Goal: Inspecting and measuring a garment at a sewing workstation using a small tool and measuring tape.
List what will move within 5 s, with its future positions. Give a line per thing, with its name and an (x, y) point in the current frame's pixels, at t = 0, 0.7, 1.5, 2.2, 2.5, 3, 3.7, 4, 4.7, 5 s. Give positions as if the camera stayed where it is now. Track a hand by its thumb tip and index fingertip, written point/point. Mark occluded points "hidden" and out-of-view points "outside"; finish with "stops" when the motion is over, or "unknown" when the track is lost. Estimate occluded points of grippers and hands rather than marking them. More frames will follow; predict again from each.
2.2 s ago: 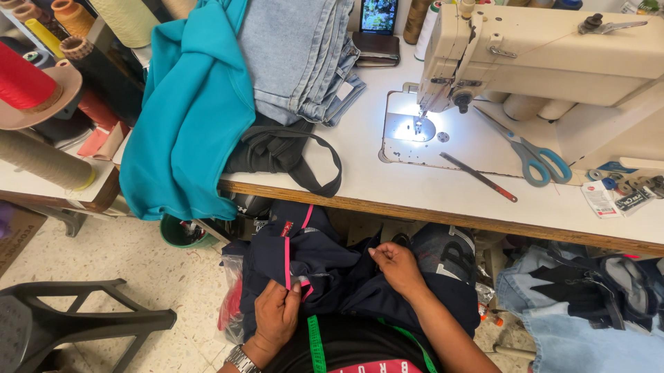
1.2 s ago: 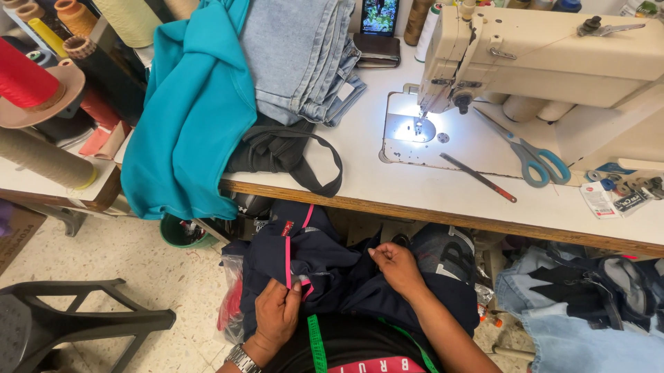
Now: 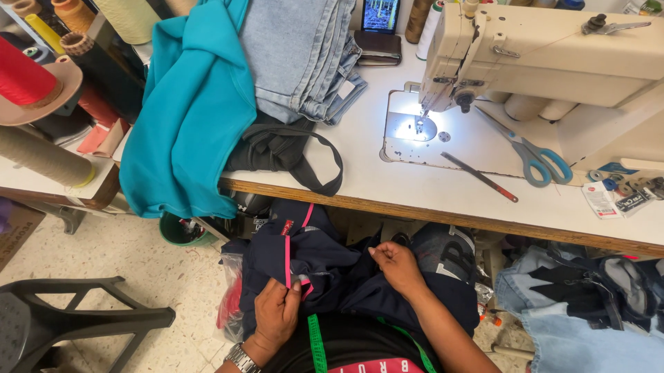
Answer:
navy garment with pink trim: (316, 265) (317, 265) (316, 266) (317, 266) (316, 265) (317, 265) (317, 265) (317, 265) (307, 260) (284, 262)
left hand: (295, 283)/(298, 286) (294, 283)/(298, 283) (294, 283)/(297, 290) (294, 284)/(296, 290) (295, 283)/(297, 288) (294, 284)/(298, 286) (294, 285)/(296, 291) (294, 284)/(296, 291) (288, 286)/(281, 306) (277, 285)/(283, 298)
right hand: (370, 249)/(372, 259) (371, 250)/(372, 259) (371, 249)/(373, 259) (370, 250)/(372, 259) (370, 250)/(372, 258) (371, 250)/(372, 259) (370, 250)/(372, 260) (370, 250)/(372, 260) (380, 271)/(381, 273) (342, 288)/(346, 283)

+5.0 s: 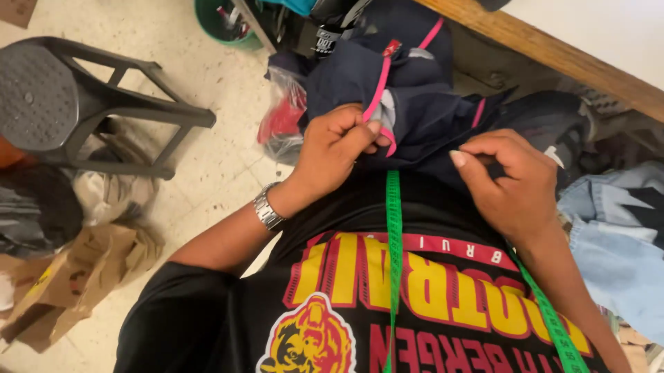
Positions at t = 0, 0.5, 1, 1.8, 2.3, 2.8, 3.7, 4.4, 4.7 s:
navy garment with pink trim: (399, 98) (384, 92) (388, 82) (614, 65) (477, 78) (415, 275) (319, 271) (383, 172) (370, 127)
left hand: (383, 126)/(383, 143) (345, 128)/(346, 142) (355, 94)/(359, 110) unknown
right hand: (456, 151)/(463, 147) (411, 115)/(426, 108) (398, 175)/(396, 148) (578, 127)/(499, 60) unknown

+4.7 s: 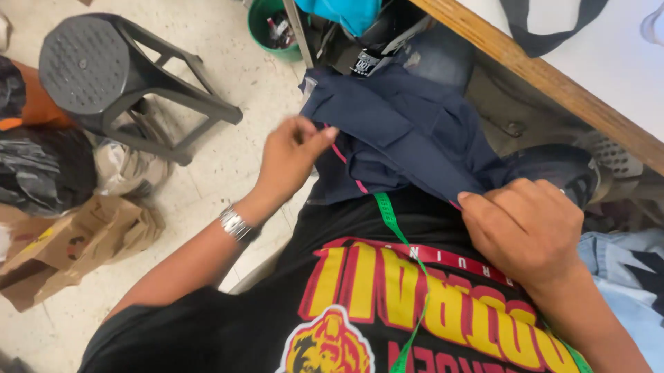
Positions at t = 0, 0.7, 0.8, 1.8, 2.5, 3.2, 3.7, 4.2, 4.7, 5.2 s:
navy garment with pink trim: (399, 137) (399, 114) (399, 114) (437, 124) (452, 121) (412, 122) (397, 127) (391, 124) (411, 129) (416, 133)
thin metal blade with red end: hidden hidden hidden hidden hidden outside (661, 166) (439, 190) stops
left hand: (334, 130)/(318, 139) (399, 115)/(393, 87) (400, 125)/(396, 101) (446, 173)/(455, 155) (471, 142)/(464, 121) (372, 69)/(363, 62) (396, 157)/(394, 127) (403, 162)/(403, 143) (414, 172)/(416, 153) (416, 175)/(419, 155)
right hand: (466, 193)/(471, 212) (452, 198)/(450, 185) (454, 197)/(453, 180) (493, 145)/(496, 149) (496, 150)/(505, 148) outside (605, 197)/(625, 179) (446, 207)/(445, 177) (451, 210)/(446, 181) (453, 213)/(449, 186)

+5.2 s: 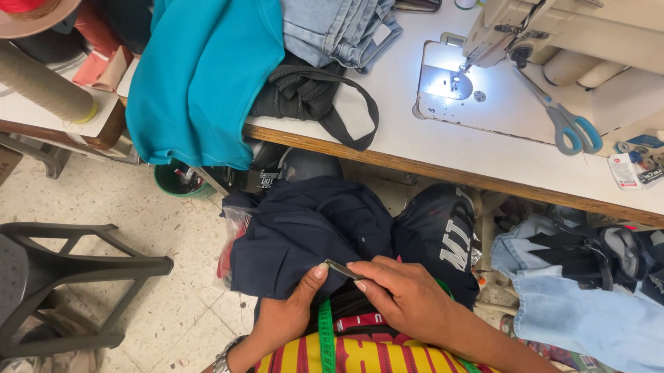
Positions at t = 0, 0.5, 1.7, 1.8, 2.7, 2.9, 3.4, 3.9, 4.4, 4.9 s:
left hand: (322, 266)/(321, 248) (324, 266)/(319, 247) (327, 267)/(317, 246) (326, 266)/(317, 246) (327, 265)/(318, 244) (327, 265)/(317, 243) (324, 266)/(312, 243) (324, 266)/(312, 243) (323, 265)/(309, 241) (316, 253)/(310, 244)

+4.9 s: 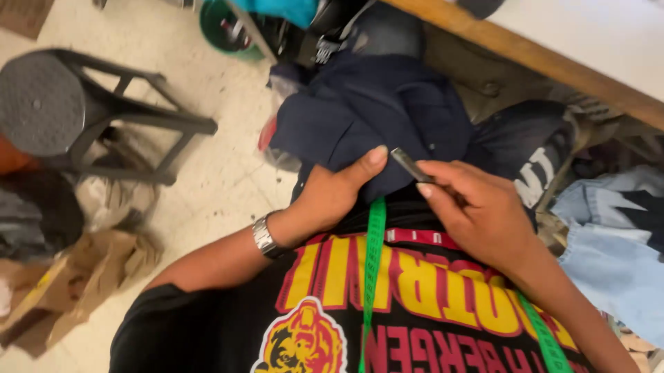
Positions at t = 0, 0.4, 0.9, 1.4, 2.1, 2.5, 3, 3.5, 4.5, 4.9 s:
navy garment with pink trim: (371, 119) (360, 115) (359, 114) (364, 113) (374, 122) (377, 121) (381, 132) (379, 118) (388, 121) (393, 129)
thin metal blade with red end: (417, 172) (414, 167) (412, 167) (410, 169) (408, 168) (411, 173) (430, 187) (440, 179) (425, 178) (433, 192)
left hand: (383, 145)/(374, 131) (372, 146)/(366, 119) (375, 158)/(379, 137) (380, 156)/(379, 135) (379, 158)/(381, 138) (381, 160)/(381, 143) (398, 170)/(391, 154) (395, 167)/(394, 140) (402, 166)/(398, 146) (413, 181)/(411, 169)
right hand: (425, 185)/(418, 161) (421, 184)/(415, 160) (421, 184)/(417, 163) (418, 182)/(410, 165) (418, 185)/(409, 164) (422, 192)/(409, 172) (454, 194)/(440, 182) (447, 198)/(446, 168) (435, 200)/(431, 173) (441, 206)/(436, 184)

